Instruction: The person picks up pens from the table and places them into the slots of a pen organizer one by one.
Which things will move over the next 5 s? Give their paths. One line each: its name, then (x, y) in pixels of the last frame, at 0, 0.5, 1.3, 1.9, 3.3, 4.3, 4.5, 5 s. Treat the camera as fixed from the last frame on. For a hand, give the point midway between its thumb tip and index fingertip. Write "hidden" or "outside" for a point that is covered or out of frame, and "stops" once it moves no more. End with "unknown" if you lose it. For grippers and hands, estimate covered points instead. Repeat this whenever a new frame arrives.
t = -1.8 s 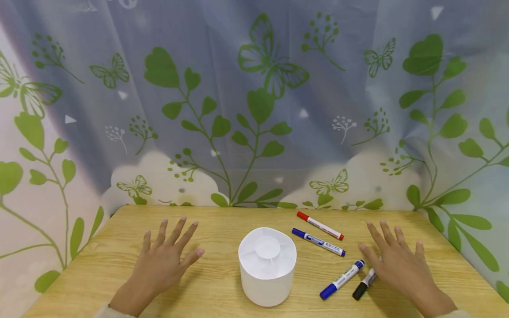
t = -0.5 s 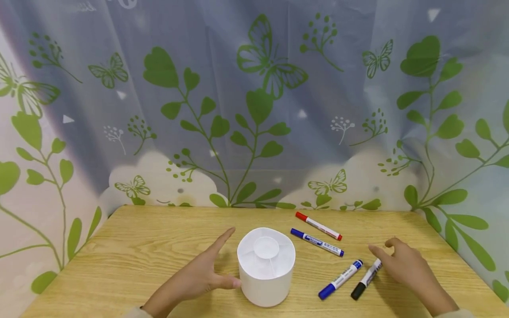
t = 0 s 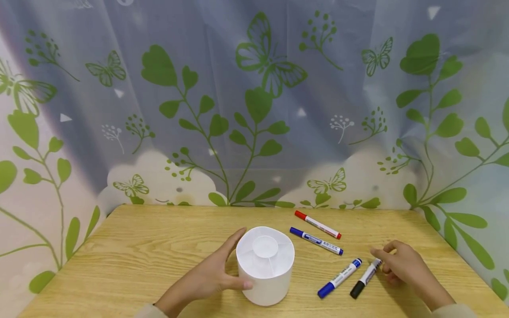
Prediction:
black-capped marker: (366, 277) (366, 279) (372, 282) (374, 278) (344, 243) (317, 229) (314, 229) (300, 237)
right hand: (370, 247) (366, 251) (370, 249) (373, 242) (354, 218) (331, 204) (326, 205) (307, 212)

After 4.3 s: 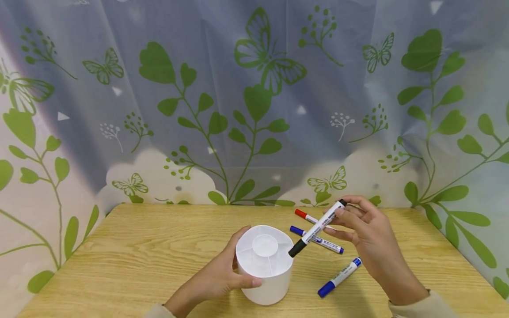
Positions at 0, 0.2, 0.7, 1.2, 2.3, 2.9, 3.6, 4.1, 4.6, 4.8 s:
black-capped marker: (317, 228) (314, 228) (300, 236) (290, 245) (287, 252) (288, 254) (287, 258) stops
right hand: (332, 202) (326, 204) (307, 211) (295, 219) (289, 232) (295, 233) (332, 236) (345, 241) (349, 249) (350, 252)

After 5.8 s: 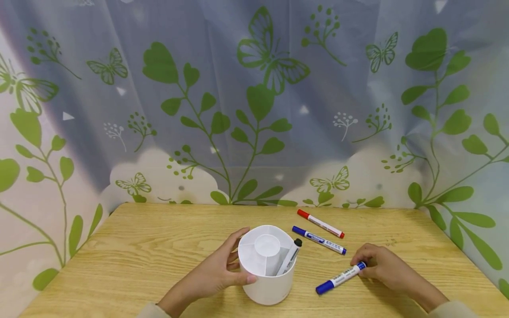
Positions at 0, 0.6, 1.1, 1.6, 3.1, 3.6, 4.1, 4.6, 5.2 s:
blue-capped marker: (341, 278) (337, 269) (335, 267) (335, 259) (335, 238) (328, 226) (313, 230) (304, 235) (296, 244)
right hand: (350, 264) (348, 260) (343, 253) (338, 241) (340, 212) (336, 206) (322, 209) (311, 211) (300, 219)

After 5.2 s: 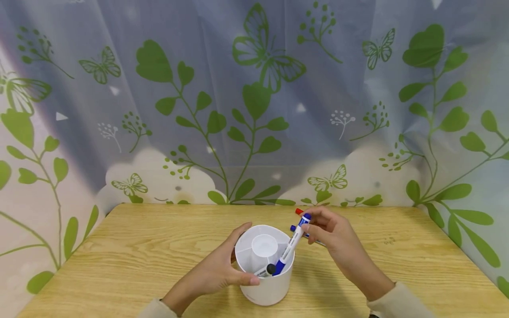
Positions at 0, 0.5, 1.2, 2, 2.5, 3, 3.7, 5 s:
blue-capped marker: (293, 244) (289, 247) (287, 254) (287, 255) (280, 265) stops
right hand: (298, 218) (295, 223) (288, 237) (288, 240) (304, 231) (325, 223) (333, 227) (326, 235)

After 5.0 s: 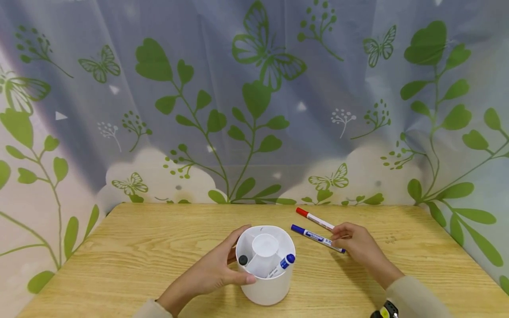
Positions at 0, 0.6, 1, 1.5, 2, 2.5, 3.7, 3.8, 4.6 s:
blue-capped marker: (318, 238) (316, 239) (315, 238) (318, 235) (319, 233) (323, 235) (325, 227) (324, 226) (312, 223)
right hand: (327, 234) (326, 237) (325, 236) (325, 229) (327, 221) (328, 216) (331, 198) (330, 197) (320, 196)

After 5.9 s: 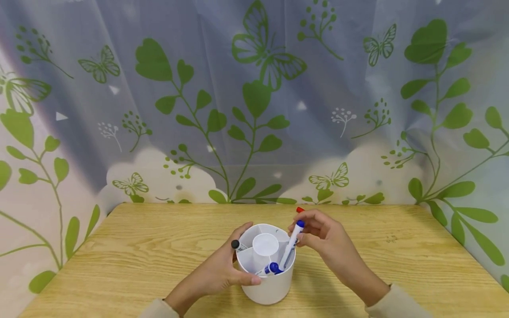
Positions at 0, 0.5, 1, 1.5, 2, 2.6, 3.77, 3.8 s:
blue-capped marker: (291, 246) (289, 251) (289, 252) (289, 254) (287, 259) stops
right hand: (292, 224) (289, 234) (288, 236) (288, 239) (299, 231) (319, 222) (332, 220) (332, 220)

